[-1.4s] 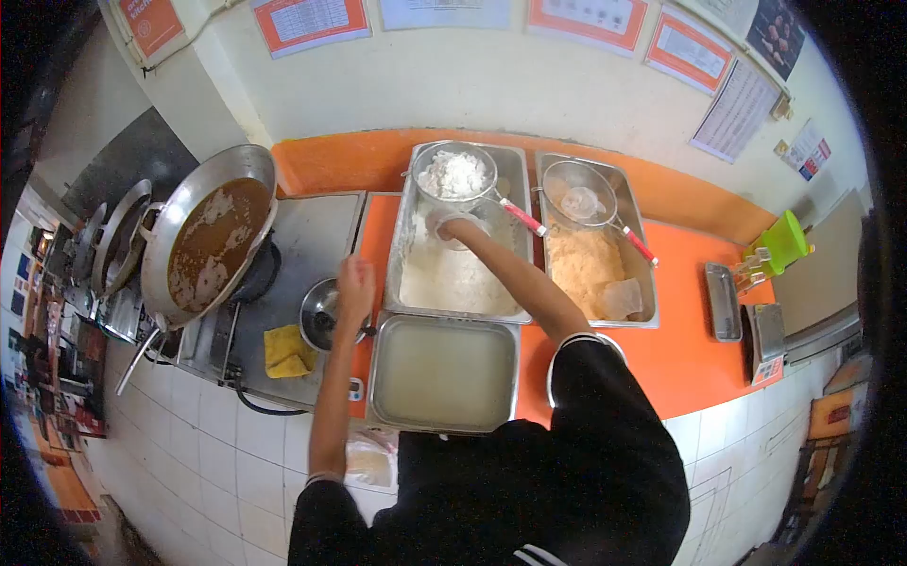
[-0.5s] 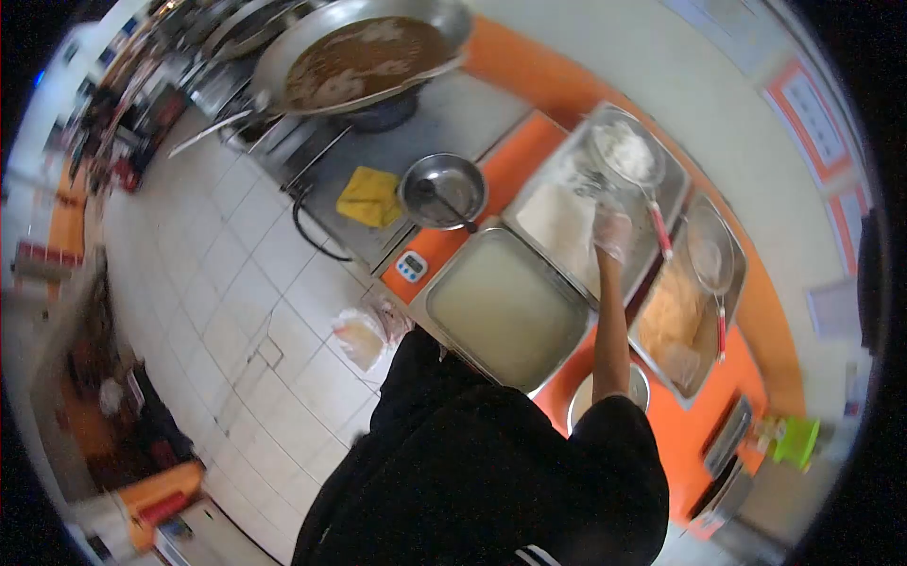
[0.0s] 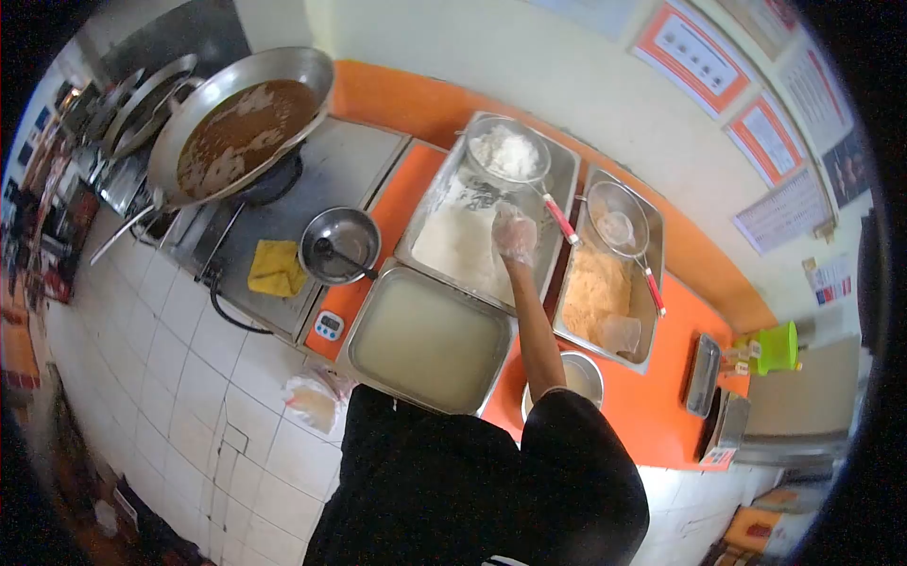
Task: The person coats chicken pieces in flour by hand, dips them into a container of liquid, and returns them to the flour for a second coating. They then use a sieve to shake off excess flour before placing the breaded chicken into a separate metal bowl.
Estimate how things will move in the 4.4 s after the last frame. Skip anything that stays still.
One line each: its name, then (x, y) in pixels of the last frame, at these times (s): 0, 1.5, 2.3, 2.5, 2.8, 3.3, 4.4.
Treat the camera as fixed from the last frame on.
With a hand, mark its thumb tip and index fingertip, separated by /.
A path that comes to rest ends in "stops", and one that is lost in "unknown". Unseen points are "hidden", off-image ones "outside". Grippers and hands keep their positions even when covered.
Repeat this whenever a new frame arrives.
large wire sieve with red handle: (509, 154) (513, 167) (532, 154) (533, 152) (529, 167) (525, 167) (519, 166)
steel mixing bowl: (340, 245) (340, 245) (340, 245) (340, 245) (345, 246) (344, 252) (301, 267)
black spoon: (344, 259) (344, 259) (344, 259) (320, 255) (313, 258) (317, 260) (289, 281)
floured chicken pieces: (506, 153) (509, 173) (531, 154) (532, 153) (531, 167) (523, 169) (515, 169)
left hand: (341, 451)/(345, 454) (315, 420)/(311, 414) (361, 282)/(365, 266) (331, 276)/(325, 272) (301, 268)/(298, 276) (305, 265)/(313, 265) (265, 282)/(277, 273)
right hand: (508, 218)/(510, 215) (486, 220)/(486, 224) (518, 198)/(513, 192) (521, 199)/(517, 195) (513, 202)/(511, 202) (491, 215)/(484, 218) (482, 225)/(479, 227)

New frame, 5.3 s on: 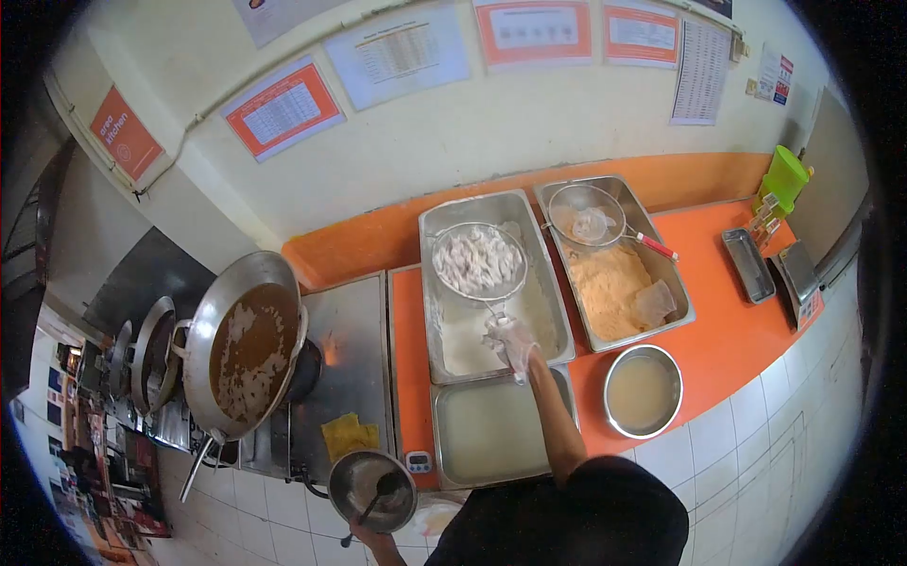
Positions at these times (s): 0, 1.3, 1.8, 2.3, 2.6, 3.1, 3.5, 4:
large wire sieve with red handle: (478, 262) (485, 263) (486, 246) (487, 244) (483, 242) (484, 248) (481, 245) (478, 239)
steel mixing bowl: (373, 491) (404, 455) (414, 450) (409, 474) stops
black spoon: (373, 504) (394, 468) (405, 462) (399, 491) (401, 490) (400, 487) (406, 483) (409, 490)
floured chicken pieces: (476, 262) (483, 259) (484, 247) (484, 254) (480, 254) (482, 259) (480, 254) (479, 243)
left hand: (352, 509)/(356, 492) (371, 475)/(373, 458) (379, 473)/(384, 459) (382, 498)/(384, 481) (383, 500)/(383, 484) (379, 493)/(381, 476) stops

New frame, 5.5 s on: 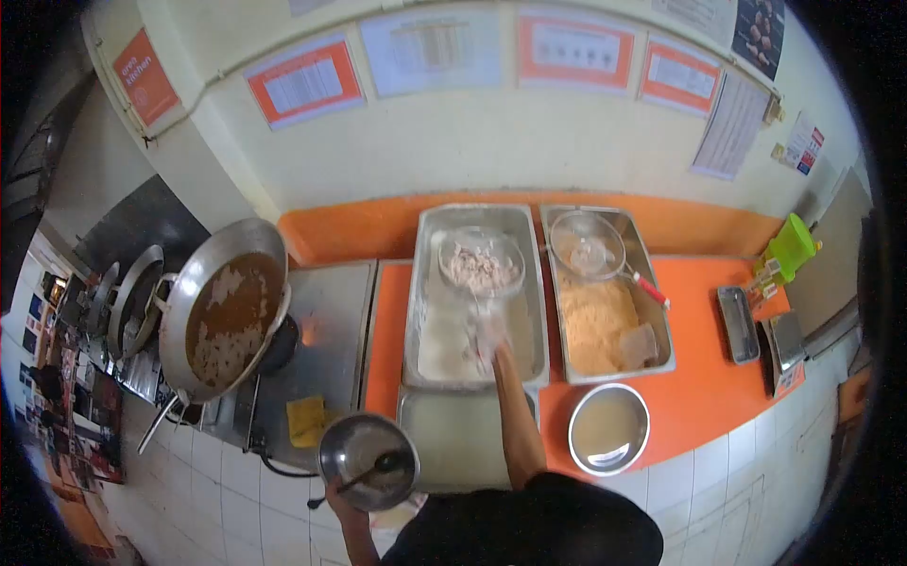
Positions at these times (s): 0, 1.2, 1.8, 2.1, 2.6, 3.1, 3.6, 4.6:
large wire sieve with red handle: (482, 263) (453, 272) (484, 176) (470, 184) (462, 227) (462, 242) stops
steel mixing bowl: (367, 461) (448, 299) (447, 297) (408, 337) (359, 497) (373, 491) (370, 488) (384, 435)
black spoon: (364, 475) (445, 300) (418, 314) (376, 356) (343, 524) (353, 520) (346, 519) (363, 460)
floured chicken pieces: (480, 267) hidden (447, 297) (407, 336) (360, 490) (374, 484) (370, 480) (385, 433)
left hand: (335, 477)/(340, 463) (423, 289)/(416, 281) (404, 303)/(401, 293) (370, 345)/(371, 330) (322, 513)/(331, 498) (334, 509)/(345, 496) (331, 506)/(341, 494) (344, 450)/(362, 439)
right hand: (473, 319)/(469, 324) (508, 338)/(517, 336) (526, 286)/(530, 276) (518, 249)/(515, 245) (529, 255)/(530, 262) (516, 275)/(520, 268) (466, 350)/(472, 345) (413, 393)/(402, 387)

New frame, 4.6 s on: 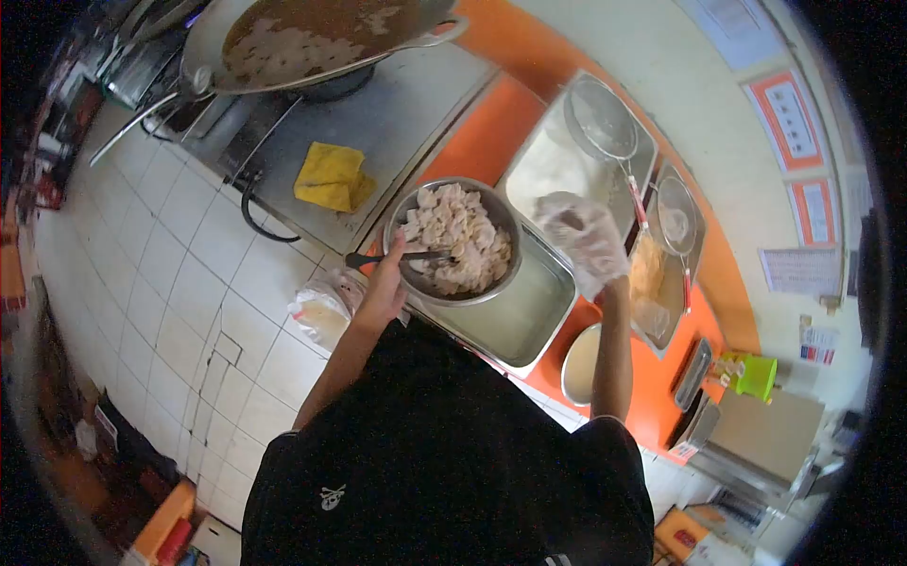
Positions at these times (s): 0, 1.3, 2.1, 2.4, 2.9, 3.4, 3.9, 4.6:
steel mixing bowl: (453, 241) (505, 241) (509, 251) (444, 244) (442, 261) (488, 273) (489, 296) (462, 265)
black spoon: (407, 256) (541, 255) (567, 258) (543, 306) (533, 309) (528, 315) (524, 288) (537, 313)
floured chicken pieces: (456, 238) (506, 236) (510, 248) (448, 238) (445, 257) (487, 269) (486, 292) (463, 259)
left hand: (396, 233)/(416, 229) (464, 227)/(475, 224) (459, 231)/(475, 226) (394, 231)/(415, 224) (397, 250)/(419, 241) (447, 257)/(464, 254) (450, 266)/(468, 266) (413, 251)/(435, 244)
right hand: (549, 221)/(543, 207) (600, 241)/(600, 236) (603, 302)/(604, 295) (551, 336)/(552, 335) (538, 340)/(530, 335) (540, 357)/(542, 345) (537, 338)/(543, 316) (541, 342)/(542, 337)

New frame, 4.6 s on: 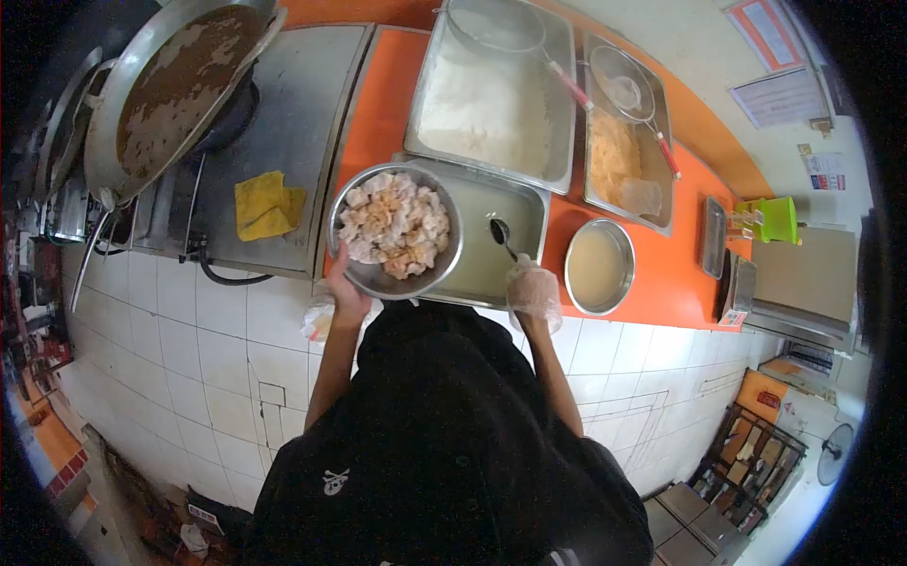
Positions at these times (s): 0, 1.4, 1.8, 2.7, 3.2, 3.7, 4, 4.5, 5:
steel mixing bowl: (395, 231) (408, 225) (401, 214) (419, 219) (408, 215) (421, 225) (415, 214) (398, 217) (350, 224)
black spoon: (506, 242) hidden (405, 263) (423, 234) (409, 258) (413, 208) (420, 214) (450, 224) (484, 234)
floured chicken pieces: (394, 225) (405, 222) (397, 216) (417, 213) (406, 218) (410, 239) (407, 221) (395, 221) (350, 228)
left hand: (339, 241)/(362, 223) (348, 228)/(379, 213) (343, 220)/(368, 204) (353, 225)/(374, 207) (350, 221)/(371, 205) (355, 220)/(382, 204) (352, 212)/(380, 199) (333, 225)/(359, 206) (290, 244)/(314, 222)
right hand: (522, 269)/(522, 264) (482, 245)/(486, 242) (440, 291)/(447, 287) (458, 264)/(463, 258) (440, 283)/(447, 279) (458, 240)/(462, 236) (447, 252)/(446, 240) (491, 246)/(488, 242) (496, 249)/(497, 252)

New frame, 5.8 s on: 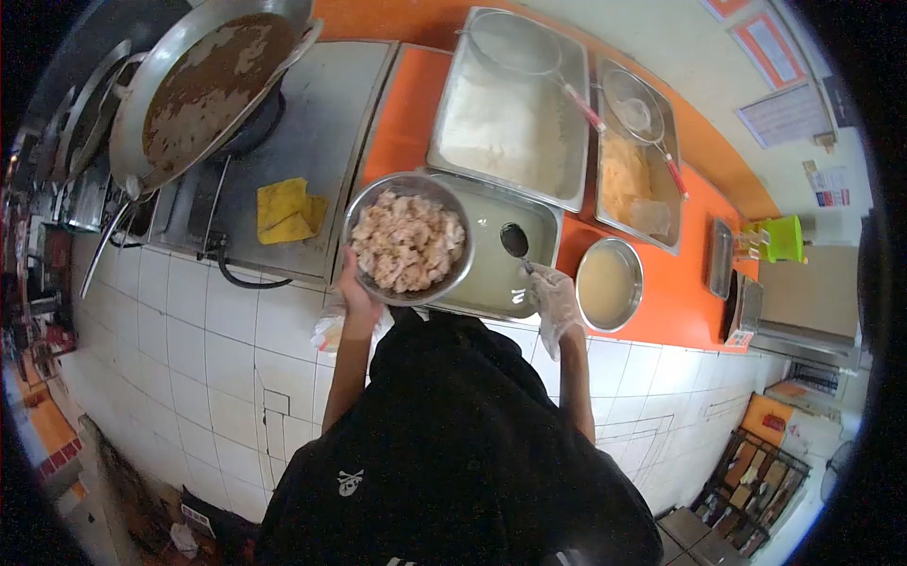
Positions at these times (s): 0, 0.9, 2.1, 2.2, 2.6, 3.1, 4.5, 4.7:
steel mixing bowl: (408, 238) (428, 221) (450, 234) (450, 237) (426, 217) (431, 229) (413, 207) (419, 214)
black spoon: (520, 250) (427, 231) (474, 209) (465, 213) (429, 235) (448, 191) (413, 222) (428, 217)
floured chicken pieces: (407, 241) (424, 217) (445, 234) (447, 240) (424, 222) (431, 232) (408, 200) (414, 210)
left hand: (347, 248)/(369, 232) (368, 224)/(393, 210) (385, 226)/(412, 216) (390, 224)/(418, 215) (361, 221)/(389, 208) (368, 232)/(393, 216) (349, 221)/(376, 204) (355, 223)/(381, 208)
right hand: (530, 274)/(521, 269) (456, 265)/(462, 260) (496, 211)/(502, 217) (485, 214)/(490, 216) (471, 262)/(473, 254) (480, 217)/(488, 219) (453, 249)/(453, 242) (474, 237)/(480, 234)

